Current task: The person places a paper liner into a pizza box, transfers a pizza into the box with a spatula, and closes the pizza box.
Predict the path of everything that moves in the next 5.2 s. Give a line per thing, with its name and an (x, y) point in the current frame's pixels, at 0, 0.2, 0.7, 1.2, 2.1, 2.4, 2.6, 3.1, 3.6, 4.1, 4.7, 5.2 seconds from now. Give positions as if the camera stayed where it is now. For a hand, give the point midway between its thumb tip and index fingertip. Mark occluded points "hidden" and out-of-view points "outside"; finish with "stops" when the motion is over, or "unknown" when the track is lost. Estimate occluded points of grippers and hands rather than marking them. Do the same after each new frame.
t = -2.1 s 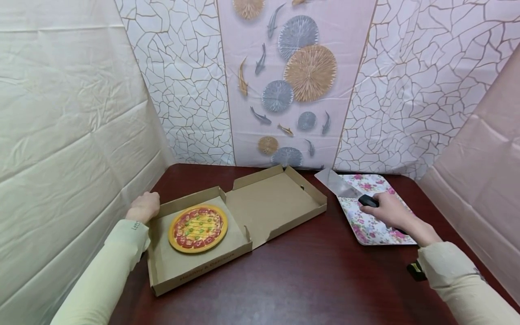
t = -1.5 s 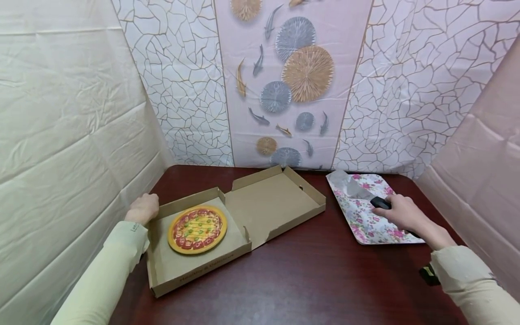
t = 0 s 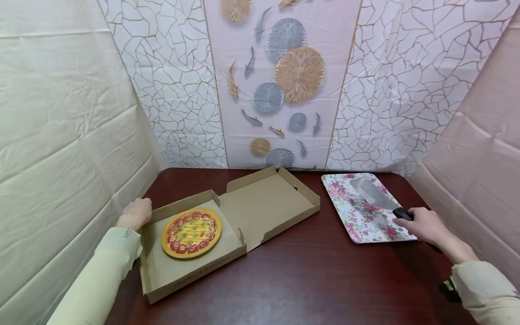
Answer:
metal spatula with black handle: (392, 209) (397, 211) (402, 216) (404, 224) (400, 227) (401, 229) (400, 229) (398, 230) (379, 215) stops
cardboard pizza box: (227, 225) (227, 225) (227, 225) (227, 225) (227, 225) (227, 225) (227, 225) (227, 224) (228, 224) (230, 225) (242, 228) (248, 231)
round toy pizza: (192, 233) (192, 233) (192, 233) (192, 233) (192, 233) (192, 233) (192, 233) (192, 233) (192, 233) (195, 236) (207, 241) (216, 247)
left hand: (154, 211) (153, 211) (153, 211) (154, 211) (154, 210) (154, 211) (154, 210) (154, 211) (153, 211) (155, 214) (164, 225) (170, 234)
right hand: (403, 222) (407, 225) (412, 230) (415, 234) (417, 237) (417, 236) (417, 234) (417, 235) (415, 222) (396, 212) (392, 209) (388, 209)

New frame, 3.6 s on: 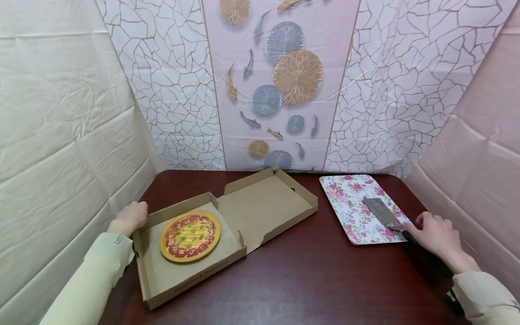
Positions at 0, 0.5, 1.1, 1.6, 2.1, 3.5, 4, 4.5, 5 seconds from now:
cardboard pizza box: (227, 227) (229, 227) (241, 230) (247, 233) (250, 233) (250, 235) (250, 234) (255, 235) (262, 231)
round toy pizza: (190, 237) (193, 239) (205, 244) (215, 250) (217, 251) (219, 255) (219, 255) (224, 260) (237, 260)
left hand: (151, 214) (153, 217) (162, 228) (169, 237) (171, 240) (237, 194) (248, 191) (247, 191) (239, 190)
right hand: (413, 222) (393, 213) (389, 210) (386, 210) (381, 210) (321, 210) (320, 209) (322, 203) (326, 187)

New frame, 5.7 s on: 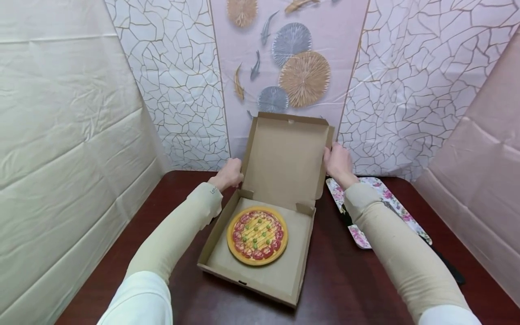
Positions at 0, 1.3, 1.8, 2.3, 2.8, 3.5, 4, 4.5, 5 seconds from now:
cardboard pizza box: (275, 205) (278, 194) (277, 200) stops
round toy pizza: (258, 236) (265, 231) (265, 234) (264, 233) stops
left hand: (245, 177) (247, 173) (250, 182) (269, 207) (271, 205) (267, 190) (252, 153) (259, 152) (254, 149)
right hand: (332, 151) (330, 146) (327, 158) stops

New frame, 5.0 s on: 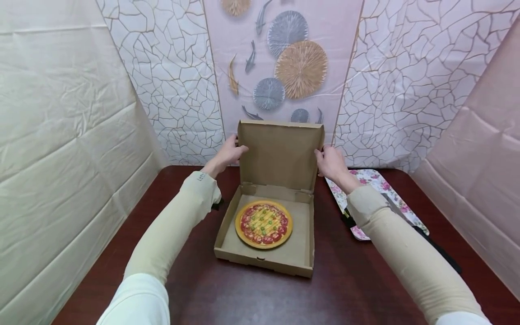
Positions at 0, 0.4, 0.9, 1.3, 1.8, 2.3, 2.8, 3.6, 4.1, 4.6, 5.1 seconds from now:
cardboard pizza box: (275, 194) (274, 195) (273, 197) (273, 199) (271, 201) (272, 200) (277, 197) (278, 204) (278, 209) stops
left hand: (250, 143) (248, 145) (242, 150) (240, 159) (239, 166) (240, 165) (244, 161) (245, 175) (243, 189) (246, 196) (246, 198)
right hand: (322, 154) (321, 156) (318, 158) (316, 167) (316, 172) (318, 171) (318, 166) (321, 178) (326, 191) (329, 205) (322, 205)

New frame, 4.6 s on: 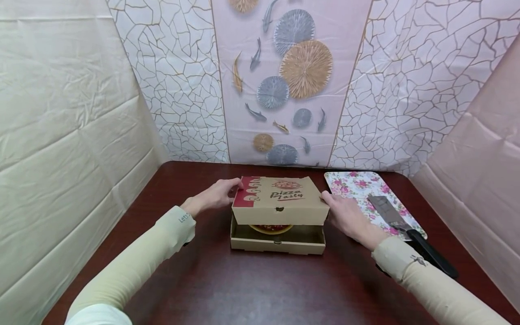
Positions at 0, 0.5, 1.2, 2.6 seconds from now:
left hand: (247, 194) (247, 196) (249, 197) (252, 209)
right hand: (330, 205) (323, 206) (323, 211) (314, 211)

